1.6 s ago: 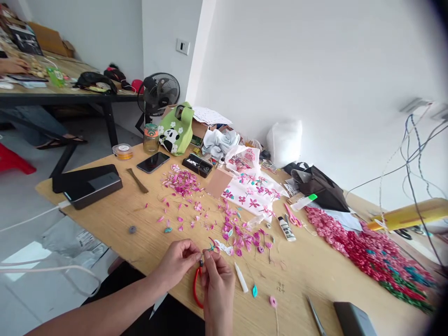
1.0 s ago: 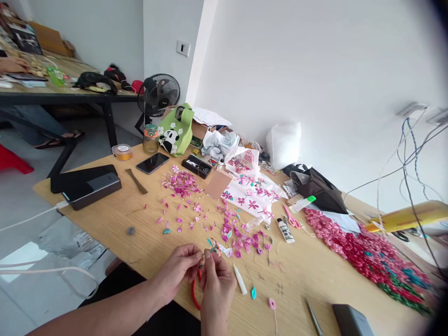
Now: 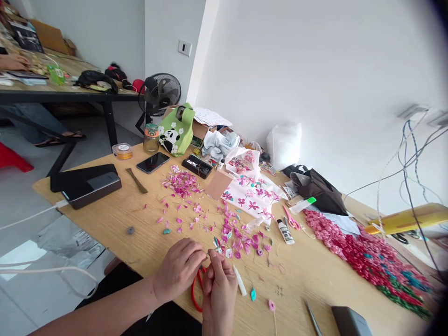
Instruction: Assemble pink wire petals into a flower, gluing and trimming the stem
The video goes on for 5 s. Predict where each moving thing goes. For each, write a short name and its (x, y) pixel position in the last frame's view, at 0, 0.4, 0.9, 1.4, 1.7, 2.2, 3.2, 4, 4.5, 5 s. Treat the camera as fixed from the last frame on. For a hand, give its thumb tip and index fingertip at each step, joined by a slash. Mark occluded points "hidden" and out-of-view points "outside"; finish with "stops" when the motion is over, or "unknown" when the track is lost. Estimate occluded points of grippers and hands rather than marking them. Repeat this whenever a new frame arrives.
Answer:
left hand: (203, 257)/(207, 260) (201, 253)/(206, 258) (208, 251)/(203, 259) (208, 253)/(205, 258) (202, 257)/(209, 255) (200, 254)/(206, 257) (208, 257)/(204, 261) (204, 254)/(209, 257) (211, 249)/(206, 258) (210, 259)/(207, 263)

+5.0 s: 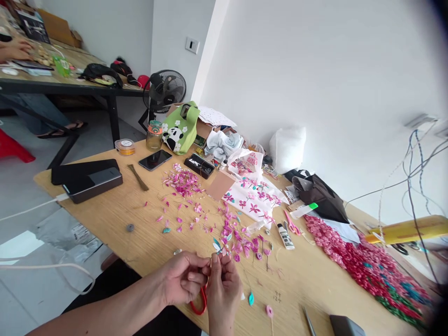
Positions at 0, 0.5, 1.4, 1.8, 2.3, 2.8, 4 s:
pink wire flower with teal leaves: (221, 249) (222, 246) (223, 248) (219, 248) (213, 250) (215, 260) (215, 259)
left hand: (211, 261)/(207, 265) (206, 262)/(214, 262) (217, 254)/(215, 256) (211, 252)/(210, 255) (207, 252)/(205, 249) (209, 258)/(206, 260) (217, 257)/(215, 260)
right hand: (216, 254)/(212, 265) (217, 251)/(216, 263) (216, 252)/(211, 261) (211, 255)/(205, 261) (231, 269)/(227, 262) (227, 261)/(216, 258) (220, 259)/(212, 265)

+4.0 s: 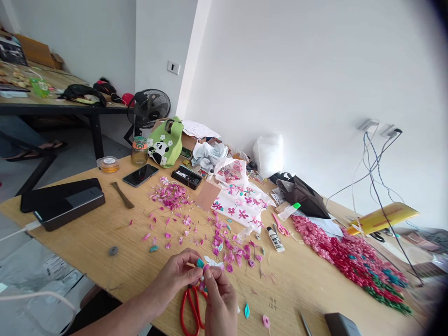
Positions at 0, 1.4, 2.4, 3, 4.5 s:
pink wire flower with teal leaves: (204, 272) (215, 269) (221, 233) (221, 233) (223, 242)
left hand: (205, 269)/(203, 273) (212, 271)/(212, 274) (208, 227)/(206, 232) (208, 230)/(207, 232) (212, 238)/(213, 240)
right hand: (209, 271)/(202, 279) (220, 267)/(217, 265) (234, 247)/(229, 246) (232, 250)/(228, 250) (239, 248)/(236, 249)

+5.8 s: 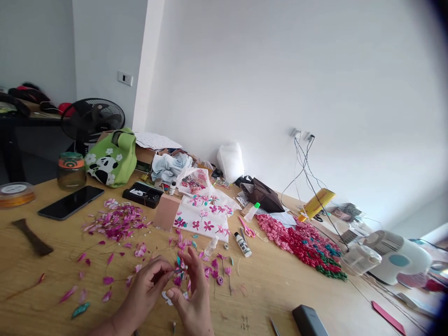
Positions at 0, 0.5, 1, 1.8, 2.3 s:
pink wire flower with teal leaves: (180, 269) (181, 261) (177, 259) (175, 249) (174, 250)
left hand: (174, 270)/(174, 278) (171, 264)/(170, 271) (171, 263)/(171, 263) (167, 258)/(166, 265) (165, 254)/(160, 266)
right hand: (172, 293)/(191, 250) (200, 263)/(194, 266) (161, 275)/(168, 268) (167, 253)/(170, 259) (177, 242)/(173, 234)

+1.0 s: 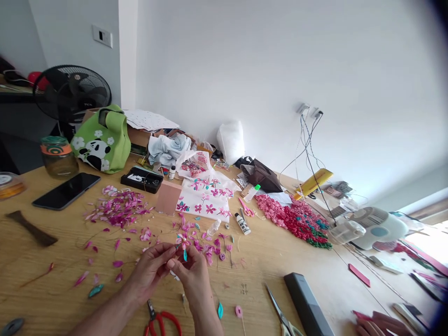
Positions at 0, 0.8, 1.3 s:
pink wire flower with teal leaves: (182, 245) (180, 236) (179, 237)
left hand: (177, 250)/(176, 248) (172, 246)/(172, 251) (170, 241)/(166, 252)
right hand: (168, 262)/(174, 253) (172, 241)/(176, 245) (182, 231)/(177, 225)

